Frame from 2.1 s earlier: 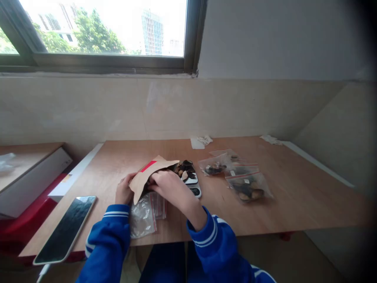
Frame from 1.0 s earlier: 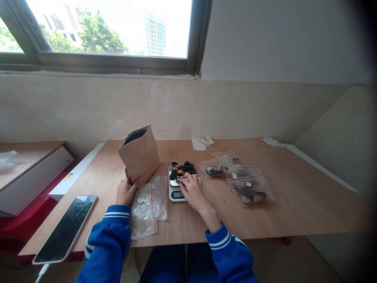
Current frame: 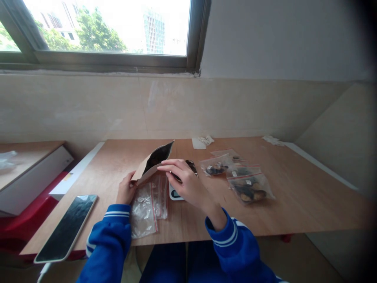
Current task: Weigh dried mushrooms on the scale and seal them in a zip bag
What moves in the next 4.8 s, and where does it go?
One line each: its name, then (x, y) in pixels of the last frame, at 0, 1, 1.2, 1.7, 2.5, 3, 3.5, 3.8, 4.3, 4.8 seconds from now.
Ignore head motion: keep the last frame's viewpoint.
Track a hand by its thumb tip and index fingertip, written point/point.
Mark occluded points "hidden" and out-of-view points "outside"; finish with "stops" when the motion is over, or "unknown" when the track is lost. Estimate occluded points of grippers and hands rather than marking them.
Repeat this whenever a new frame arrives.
brown paper pouch: (151, 164) (138, 157) stops
clear zip bag with red seal: (143, 216) (143, 216) (143, 216) (141, 211) (185, 204) (179, 197) (160, 185) (161, 185) stops
left hand: (137, 183)/(138, 173) (119, 183)/(103, 172) (145, 204)/(147, 200) (154, 205)/(155, 206) (179, 211)/(180, 195) (156, 194)/(157, 190) (151, 181)/(149, 182) (152, 181)/(150, 182) (155, 182)/(154, 182) (155, 182)/(154, 181)
right hand: (170, 174)/(157, 169) (216, 201)/(210, 199) (215, 201)/(209, 199) (185, 216)/(176, 218) (185, 206)/(183, 208) (200, 194)/(200, 202) (199, 187)/(199, 182) (188, 172)/(194, 170) (192, 173)/(195, 172) (198, 170)/(199, 170)

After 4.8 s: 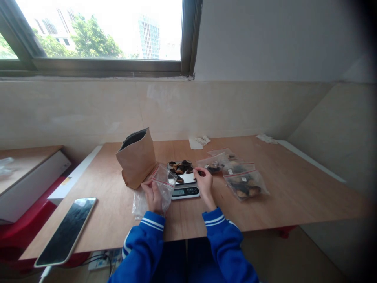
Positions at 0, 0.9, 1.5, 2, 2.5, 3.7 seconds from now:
bunch of dried mushrooms: (184, 169) (181, 169) (180, 169) (173, 167) stops
left hand: (153, 182)/(153, 182) (145, 185)/(145, 186) (144, 186)/(143, 185) (147, 186)/(146, 185) (145, 185)/(143, 185) (144, 184)/(143, 184)
right hand: (195, 169)/(196, 169) (177, 173)/(172, 170) (172, 178)/(167, 178) (173, 163)/(168, 161) (173, 157)/(164, 155) (169, 164)/(167, 165)

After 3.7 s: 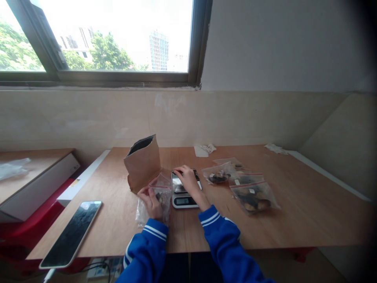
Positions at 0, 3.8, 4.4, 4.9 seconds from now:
bunch of dried mushrooms: (178, 174) (167, 181) (164, 193) (159, 198)
left hand: (150, 189)/(149, 189) (149, 193)/(148, 192) (151, 200)/(148, 199) (148, 197)/(144, 197)
right hand: (175, 171)/(173, 171) (168, 180)/(168, 167) (170, 189)/(162, 175) (163, 186)/(157, 173)

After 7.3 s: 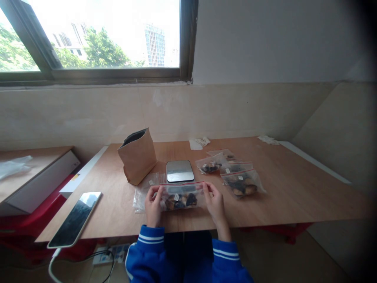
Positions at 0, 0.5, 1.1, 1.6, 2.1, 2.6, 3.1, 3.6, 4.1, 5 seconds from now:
bunch of dried mushrooms: (181, 201) (182, 201) (183, 202) (183, 202) (184, 202) (185, 204) (185, 205) stops
left hand: (163, 188)/(163, 190) (166, 189)/(166, 189) (168, 191)/(167, 191) (171, 192)/(171, 190) (171, 192)/(172, 192) (176, 195)/(175, 193) (176, 195)/(176, 195) (177, 197)/(177, 197) (179, 196)/(180, 194) (183, 198)/(183, 195)
right hand: (204, 185)/(200, 186) (202, 185)/(199, 184) (200, 187)/(200, 187) (196, 188)/(194, 187) (196, 189)/(194, 188) (196, 191)/(193, 184) (194, 193)/(194, 192) (192, 197)/(188, 194) stops

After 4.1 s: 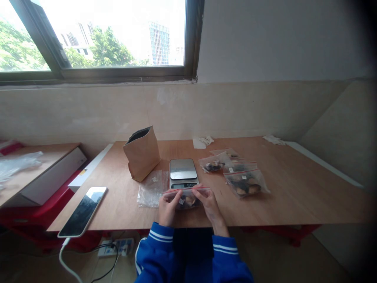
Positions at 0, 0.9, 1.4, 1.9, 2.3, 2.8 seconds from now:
clear zip bag with red seal: (187, 198) (188, 199) (187, 199) (187, 194) (185, 192) (218, 180)
bunch of dried mushrooms: (187, 202) (189, 203) (187, 203) (187, 198) (185, 196) (213, 185)
left hand: (182, 193)/(182, 192) (186, 195)/(186, 192) (186, 193)/(186, 193) (186, 186)/(182, 190) (176, 179)/(180, 185) (149, 175)/(156, 174)
right hand: (193, 191)/(192, 191) (192, 193)/(191, 194) (188, 193)/(189, 193) (192, 185)/(190, 188) (200, 180)/(189, 185) (227, 165)/(224, 165)

